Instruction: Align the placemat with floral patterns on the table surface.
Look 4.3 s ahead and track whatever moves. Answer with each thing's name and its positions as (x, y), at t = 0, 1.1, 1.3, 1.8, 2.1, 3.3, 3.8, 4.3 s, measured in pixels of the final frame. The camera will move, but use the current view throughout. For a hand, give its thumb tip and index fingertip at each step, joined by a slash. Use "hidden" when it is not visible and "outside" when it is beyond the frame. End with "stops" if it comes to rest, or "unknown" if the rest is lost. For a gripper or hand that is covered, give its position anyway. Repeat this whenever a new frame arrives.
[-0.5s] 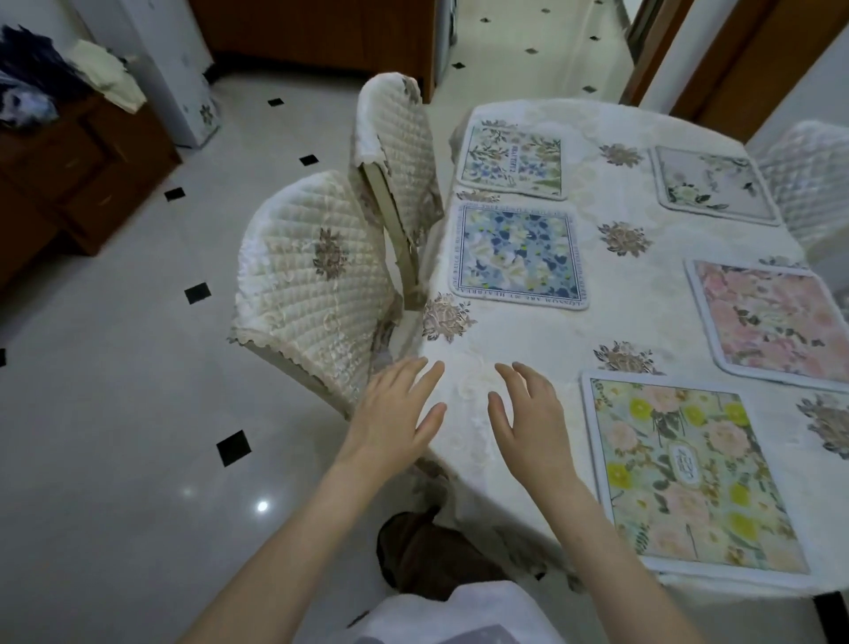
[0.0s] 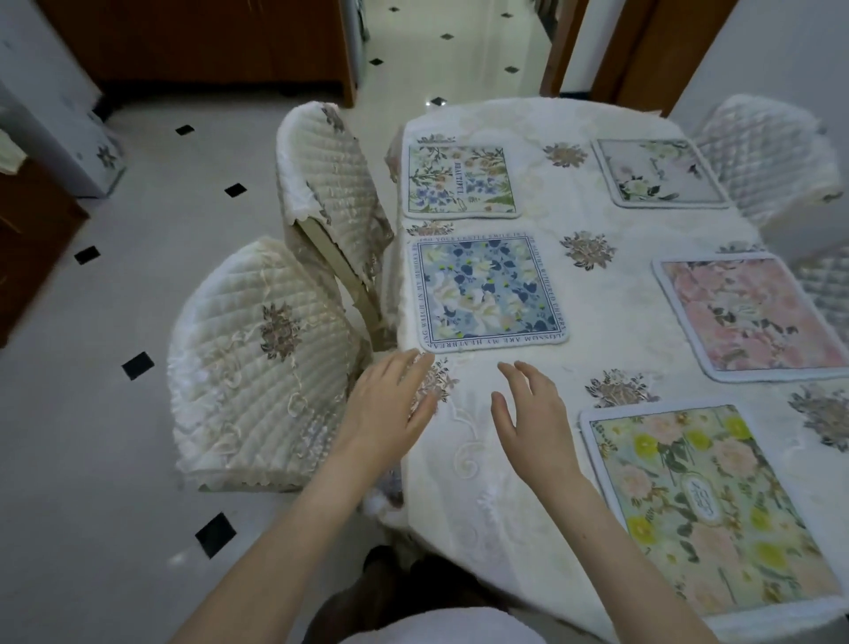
blue floral placemat: (486, 289) (486, 289) (479, 287) (486, 292) (492, 311) (491, 367) (494, 365) (488, 361)
left hand: (433, 388)/(427, 358) (440, 291)/(429, 267) (432, 295)/(424, 274) (428, 288)/(420, 283) (433, 305)/(426, 296) (427, 368)/(413, 355) (430, 366)/(414, 350) (463, 345)/(454, 326)
right hand: (499, 395)/(503, 368) (518, 284)/(527, 274) (527, 287)/(537, 278) (553, 285)/(560, 288) (563, 300)/(567, 303) (561, 363)/(569, 363) (564, 361)/(573, 363) (549, 352)/(558, 341)

